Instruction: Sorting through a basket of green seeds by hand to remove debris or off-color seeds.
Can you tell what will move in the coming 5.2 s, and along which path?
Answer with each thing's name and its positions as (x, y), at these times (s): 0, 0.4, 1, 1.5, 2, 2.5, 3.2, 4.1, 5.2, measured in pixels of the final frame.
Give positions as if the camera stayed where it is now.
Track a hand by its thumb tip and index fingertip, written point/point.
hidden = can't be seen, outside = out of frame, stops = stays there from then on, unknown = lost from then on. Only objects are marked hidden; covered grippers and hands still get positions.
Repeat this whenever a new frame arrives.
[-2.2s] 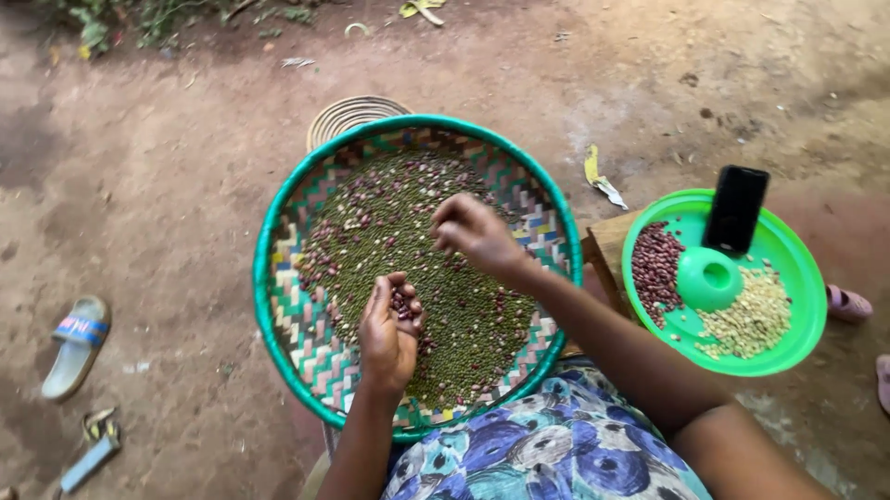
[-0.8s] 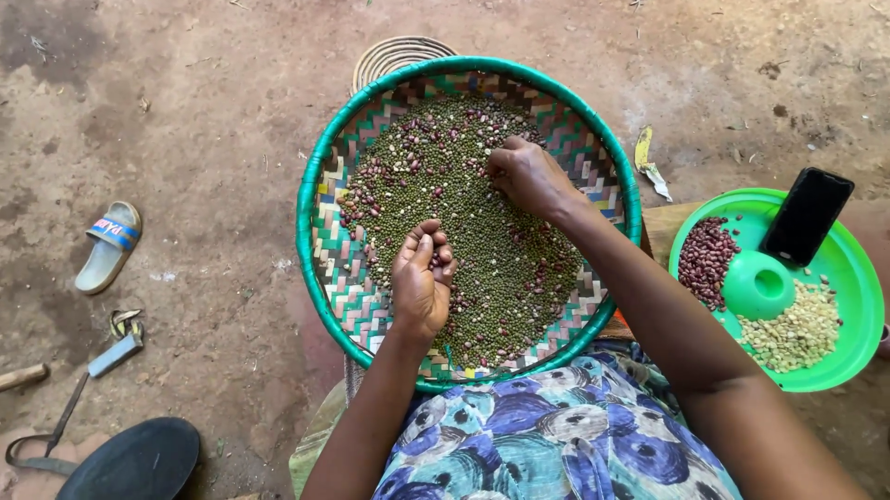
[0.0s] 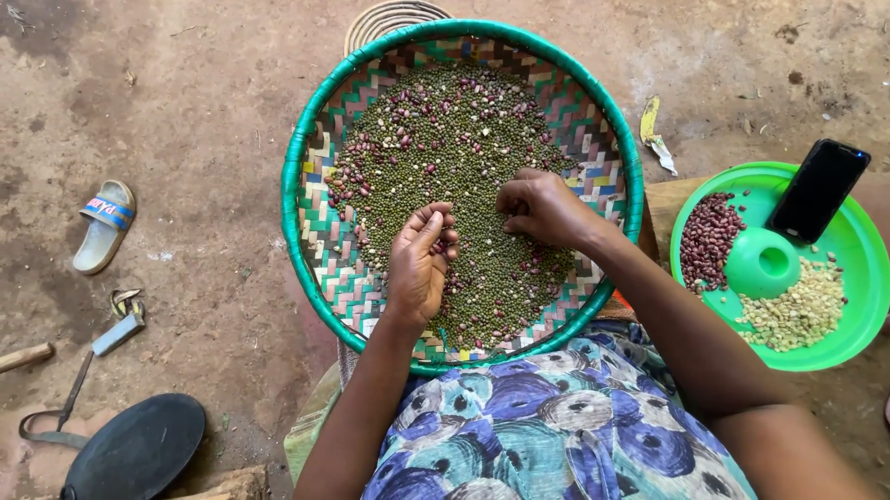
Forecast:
left hand: (438, 213)/(445, 207) (439, 215)/(445, 208) (418, 212)/(438, 214) (355, 223)/(375, 226) (398, 219)/(407, 215) (385, 218)/(400, 219) stops
right hand: (504, 231)/(503, 211) (507, 218)/(506, 208) (508, 272)/(506, 269) (446, 272)/(417, 255) (517, 295)/(518, 255) (491, 184)/(482, 171) (485, 205)/(481, 201) (471, 208)/(474, 206) (482, 195)/(487, 193)

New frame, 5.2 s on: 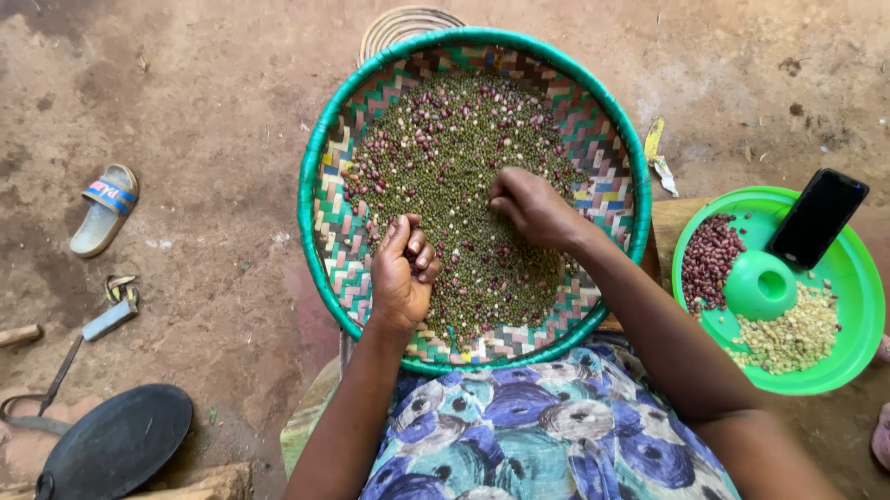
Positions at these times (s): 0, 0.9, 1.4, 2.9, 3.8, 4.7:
handful of red beans: hidden (450, 270) hidden (408, 270) stops
left hand: (401, 217)/(414, 219) (419, 241)/(452, 239) (378, 237)/(397, 251) (394, 238)/(411, 236) stops
right hand: (493, 200)/(499, 198) (458, 243)/(445, 240) (496, 351)/(453, 329) (460, 161)/(455, 163) (454, 155)/(448, 147) (430, 159)/(429, 139)

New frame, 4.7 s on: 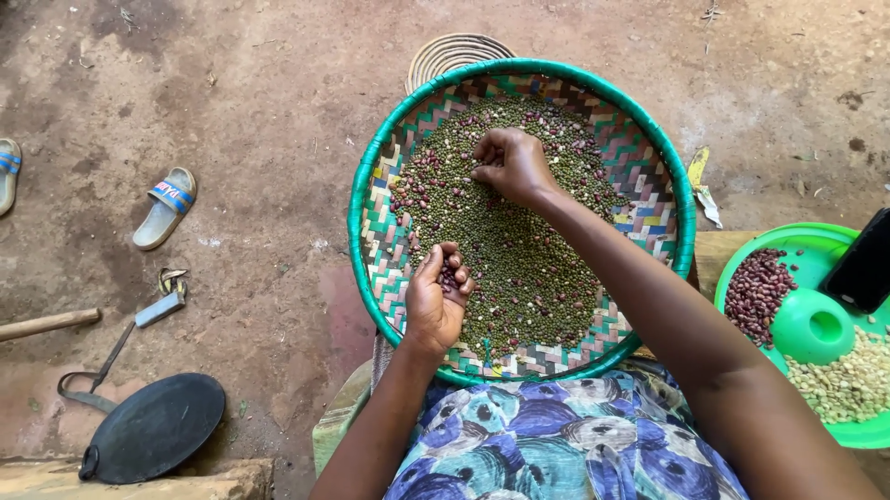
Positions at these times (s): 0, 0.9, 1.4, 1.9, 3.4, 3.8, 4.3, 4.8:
left hand: (436, 246)/(453, 246) (439, 240)/(457, 238) (411, 242)/(432, 255) (393, 251)/(417, 259) (447, 227)/(462, 218) (482, 185)/(478, 186) (490, 213)/(489, 208) (470, 189)/(470, 206)
right hand: (475, 174)/(476, 156) (540, 176)/(520, 170) (528, 325)/(502, 332) (452, 274)/(426, 230) (526, 180)/(516, 181) (494, 219)/(495, 202) (515, 188)/(506, 188) (510, 232)/(510, 215)

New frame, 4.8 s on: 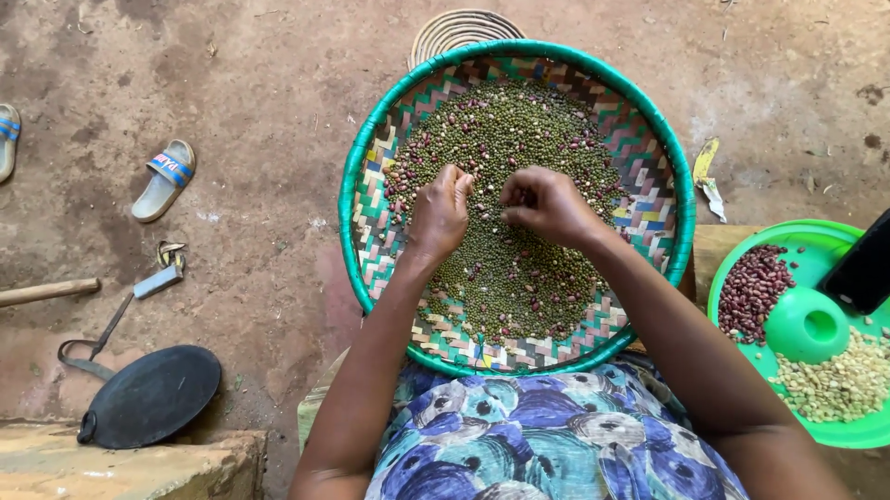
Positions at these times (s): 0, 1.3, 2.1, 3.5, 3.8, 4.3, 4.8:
left hand: (466, 175)/(466, 192) (423, 152)/(440, 181) (455, 188)/(454, 173) (455, 208)/(453, 204) (441, 178)/(443, 201) (466, 241)/(471, 237) (427, 170)/(439, 183)
right hand: (506, 221)/(506, 204) (473, 168)/(471, 147) (482, 175)/(477, 167) (481, 234)/(480, 220) (474, 234)/(474, 227) (489, 220)/(489, 210) (488, 198)/(491, 194)

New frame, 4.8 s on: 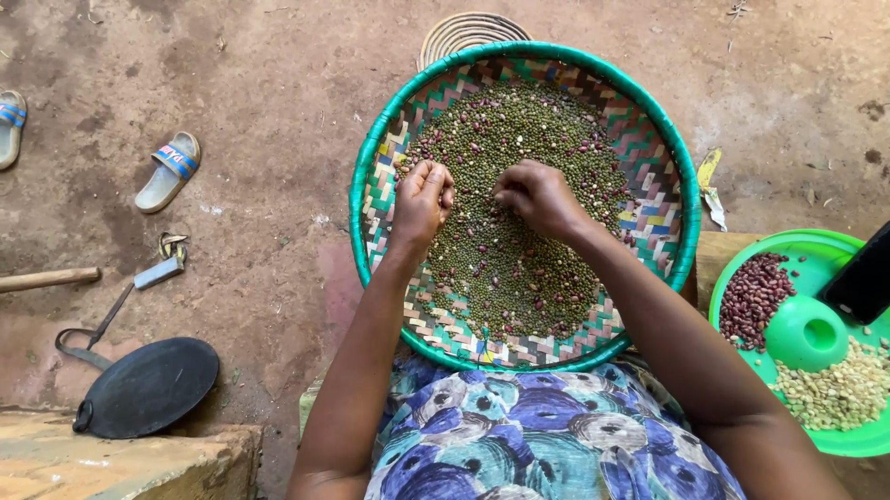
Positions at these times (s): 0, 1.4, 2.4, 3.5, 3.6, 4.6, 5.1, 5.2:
left hand: (441, 168)/(452, 181) (479, 216)/(475, 209) (406, 197)/(429, 200) (410, 194)/(422, 193) (414, 182)/(429, 182) (486, 158)/(469, 148) (482, 163)/(482, 141) (480, 164)/(482, 152)
right hand: (499, 198)/(502, 194) (512, 206)/(511, 204) (489, 325)/(444, 301) (526, 130)/(518, 132) (519, 133)/(509, 122) (506, 144)/(507, 141) stops

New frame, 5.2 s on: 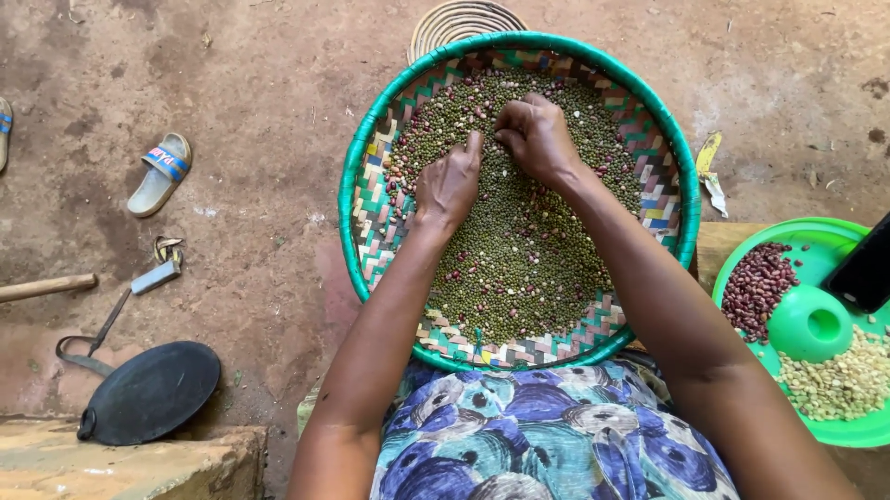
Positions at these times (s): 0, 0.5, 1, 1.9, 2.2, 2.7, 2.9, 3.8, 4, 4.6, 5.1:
left hand: (471, 159)/(472, 146) (458, 127)/(471, 133) (498, 124)/(487, 174) (466, 163)/(470, 153) (453, 129)/(461, 149) (488, 153)/(479, 161) (486, 157)/(483, 156) (461, 235)/(480, 254) (429, 248)/(446, 265) (440, 255)/(448, 244) (426, 246)/(439, 243)
right hand: (498, 133)/(500, 131) (506, 156)/(506, 139) (496, 154)/(495, 141) (509, 145)/(508, 145) (491, 143)/(487, 137) (534, 154)/(529, 140) (526, 184)/(523, 166) (509, 267)/(495, 256) (536, 354)/(515, 354) (489, 209)/(485, 184) (523, 314)/(489, 286)

